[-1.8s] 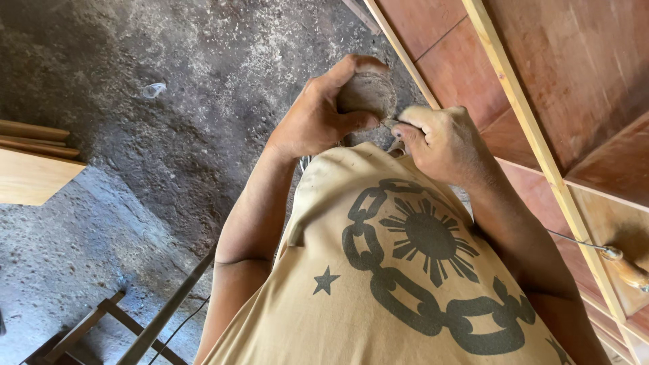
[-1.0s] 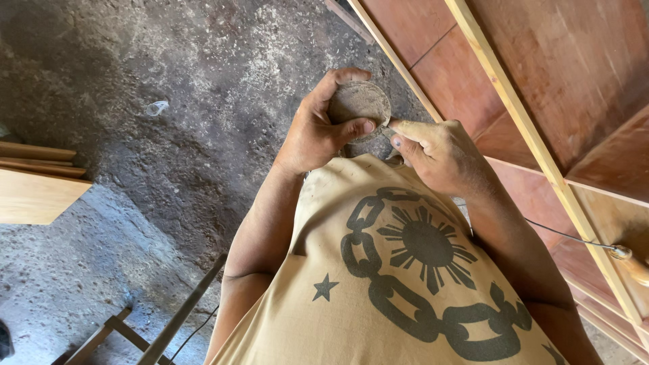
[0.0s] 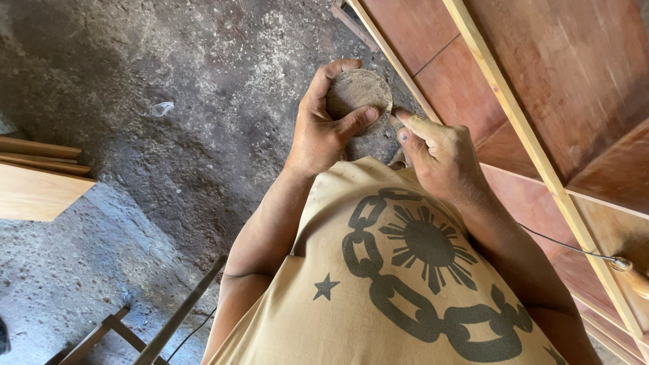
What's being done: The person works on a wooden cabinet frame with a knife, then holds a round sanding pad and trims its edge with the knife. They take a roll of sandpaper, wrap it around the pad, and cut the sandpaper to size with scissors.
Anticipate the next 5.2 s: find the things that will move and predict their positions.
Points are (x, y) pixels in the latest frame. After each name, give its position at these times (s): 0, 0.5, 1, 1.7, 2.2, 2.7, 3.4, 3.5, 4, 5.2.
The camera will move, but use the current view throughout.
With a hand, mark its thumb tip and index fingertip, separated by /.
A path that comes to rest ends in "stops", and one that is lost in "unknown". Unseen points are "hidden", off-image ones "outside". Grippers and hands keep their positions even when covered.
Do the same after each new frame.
round white sanding pad: (359, 96) (365, 110) (364, 128) (360, 93) (362, 84) (363, 95) (365, 145) (370, 117) (369, 85) (376, 100)
knife with dark handle: (396, 123) (396, 126) (397, 138) (402, 123) (394, 124) (400, 125) (407, 145) (408, 133) (393, 115) (407, 129)
worn sandpaper piece: (359, 90) (365, 104) (364, 123) (360, 85) (363, 76) (363, 89) (367, 139) (370, 110) (366, 75) (374, 89)
left hand: (376, 113)/(360, 66) (380, 132)/(374, 81) (368, 158)/(385, 113) (373, 98)/(361, 65) (376, 94)/(366, 55) (377, 110)/(375, 72) (371, 158)/(392, 127) (380, 131)/(390, 97) (379, 86)/(367, 55) (383, 93)/(384, 78)
right hand: (403, 130)/(398, 112) (400, 130)/(398, 118) (396, 145)/(396, 127) (404, 129)/(404, 145) (395, 131)/(392, 150) (401, 134)/(400, 148) (418, 146)/(428, 152) (411, 134)/(426, 147) (393, 121)/(385, 136) (407, 137)/(405, 154)

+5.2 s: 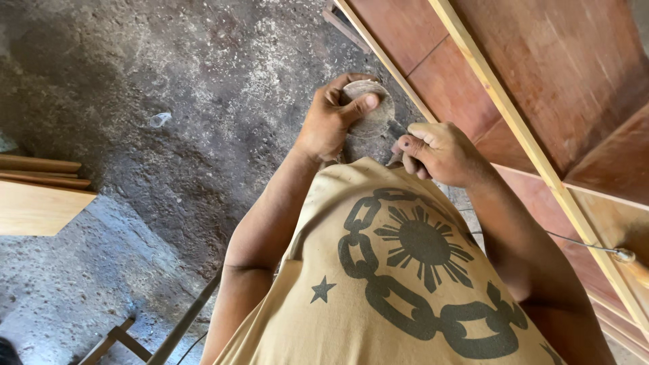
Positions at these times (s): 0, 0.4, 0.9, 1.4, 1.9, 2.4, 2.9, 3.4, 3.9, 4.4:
round white sanding pad: (366, 103) (373, 110) (378, 96) (372, 105) (348, 107) (386, 128) (387, 133) (392, 132) stops
knife with dark handle: (399, 131) (395, 138) (413, 115) (404, 116) (453, 107) (413, 91) (421, 97) (423, 102) (434, 103) (443, 107)
worn sandpaper piece: (364, 92) (372, 100) (379, 91) (372, 99) (347, 104) (382, 114) (387, 113) (394, 114) (395, 108) (399, 122)
left hand: (373, 96)/(373, 81) (386, 115)/(386, 92) (402, 123)/(389, 56) (390, 128)/(376, 72) (358, 124)/(361, 95) (380, 137)/(389, 110) (388, 136)/(387, 126) (387, 137)/(388, 121) (395, 126)/(392, 117) (398, 145)/(403, 122)
right hand: (398, 138)/(398, 155) (394, 147)/(392, 163) (420, 125)/(425, 145) (413, 130)/(422, 148) (465, 129)/(456, 131) (408, 112)/(388, 118) (410, 129)/(401, 132) (410, 128)/(394, 121) (408, 127)/(393, 114) (414, 132)/(402, 109)

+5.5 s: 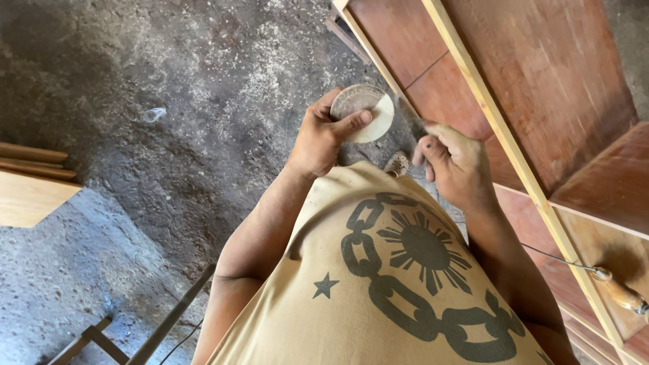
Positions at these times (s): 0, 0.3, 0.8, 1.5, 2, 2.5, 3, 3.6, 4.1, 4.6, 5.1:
round white sanding pad: (363, 114) (360, 115) (359, 115) (364, 112) (367, 121) (366, 145) (359, 156) (367, 120) (363, 129) (356, 152) (373, 133)
knife with dark handle: (415, 124) (396, 135) (395, 136) (395, 135) (400, 139) (407, 151) (398, 157) (394, 139) (393, 143) (396, 147) (399, 139)
worn sandpaper piece: (356, 100) (356, 98) (353, 99) (358, 96) (363, 106) (369, 129) (361, 143) (370, 104) (364, 113) (362, 137) (377, 117)
left hand: (369, 115)/(370, 98) (357, 105)/(367, 97) (363, 107)/(363, 99) (369, 106)/(364, 93) (374, 123)/(370, 98) (373, 149)/(373, 115) (368, 161)/(370, 131) (366, 107)/(374, 105) (374, 127)/(372, 116) (365, 160)/(364, 128) (386, 139)/(390, 121)
right hand: (421, 139)/(415, 130) (406, 149)/(403, 127) (402, 151)/(399, 125) (401, 147)/(397, 119) (410, 144)/(409, 113) (420, 152)/(416, 115) (409, 160)/(403, 125) (410, 146)/(404, 128) (402, 151)/(397, 134) (403, 155)/(398, 135) (402, 144)/(406, 116)

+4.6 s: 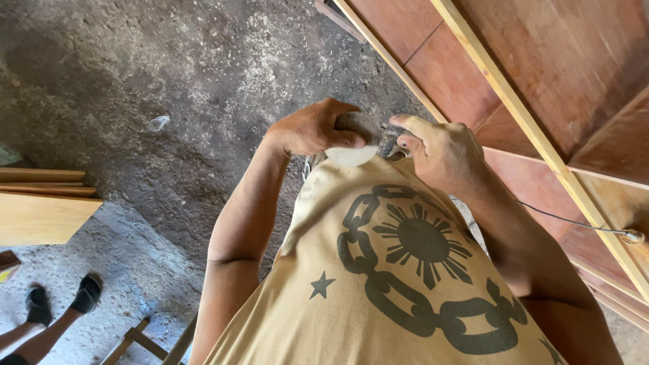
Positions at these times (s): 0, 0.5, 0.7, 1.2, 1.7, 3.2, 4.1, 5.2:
round white sanding pad: (354, 140) (367, 119) (359, 140) (371, 113) (372, 88) (377, 115) (381, 130) (388, 142)
knife with dark handle: (392, 131) (395, 123) (396, 136) (393, 122) (380, 115) (417, 128) (410, 99) (417, 108)
worn sandpaper piece: (358, 124) (371, 102) (366, 126) (381, 101) (367, 73) (376, 111) (376, 114) (361, 93)
left hand: (363, 148)/(360, 114) (381, 124)/(384, 104) (370, 148)/(372, 121) (375, 88)/(387, 85) (369, 70)/(375, 56) (373, 127)/(371, 100) (369, 102)/(370, 101) (327, 72)/(333, 73)
right hand: (401, 138)/(393, 118) (399, 127)/(399, 97) (408, 132)/(405, 101) (403, 125)/(402, 94) (386, 127)/(373, 126) (433, 139)/(426, 115) (401, 125)/(396, 127) (407, 137)/(407, 140)

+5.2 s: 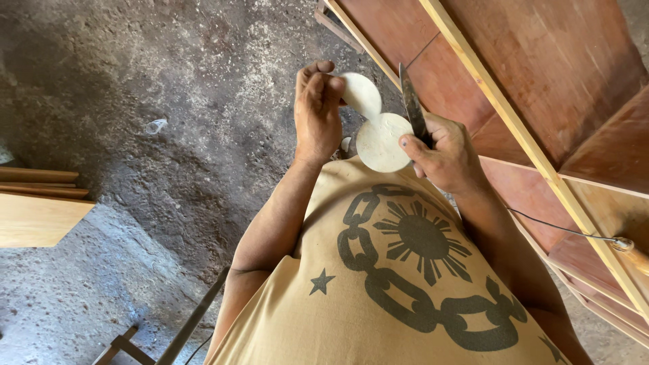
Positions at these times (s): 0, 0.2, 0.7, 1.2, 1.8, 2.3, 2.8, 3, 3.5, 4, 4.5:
round white sanding pad: (385, 143) (399, 148) (398, 146) (398, 157) (393, 148) (355, 120) (427, 102) (461, 101) (461, 83) (280, 21) outside
knife with dark handle: (414, 111) (432, 113) (433, 110) (428, 120) (424, 122) (625, 116) outside outside hidden hidden hidden
worn sandpaper piece: (360, 95) (305, 54) (301, 41) (295, 25) hidden hidden hidden hidden hidden hidden hidden
left hand: (327, 75)/(333, 77) (306, 71)/(294, 51) (381, 133)/(387, 117) (381, 132)/(381, 127) (382, 139)/(387, 125) (346, 102)/(359, 102) (428, 99)/(434, 83) (459, 91)/(457, 83) (445, 63)/(442, 64) (272, 34)/(273, 33) outside
right hand: (404, 138)/(404, 142) (415, 141)/(415, 143) (416, 138)/(418, 142) (408, 149)/(415, 147) (404, 144)/(404, 137) (609, 136)/(598, 118) outside outside (471, 98)/(473, 78) (295, 27)/(289, 19) outside

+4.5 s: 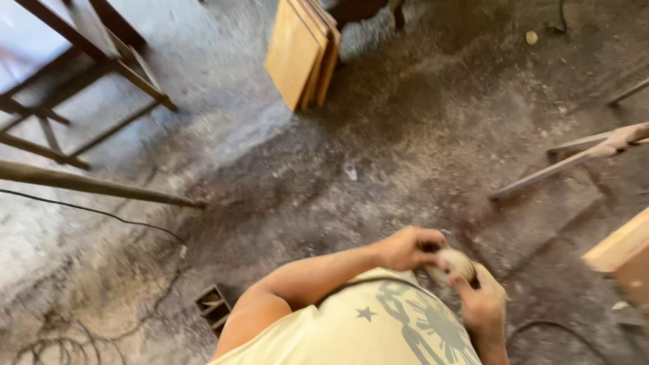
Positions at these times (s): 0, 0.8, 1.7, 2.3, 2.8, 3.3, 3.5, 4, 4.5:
round white sanding pad: (451, 268) (544, 52) outside outside outside outside outside outside outside
left hand: (445, 268)/(448, 257) (537, 49)/(547, 34) outside outside outside outside outside outside outside
right hand: (456, 278)/(461, 269) (547, 66)/(538, 62) outside outside outside outside outside outside outside

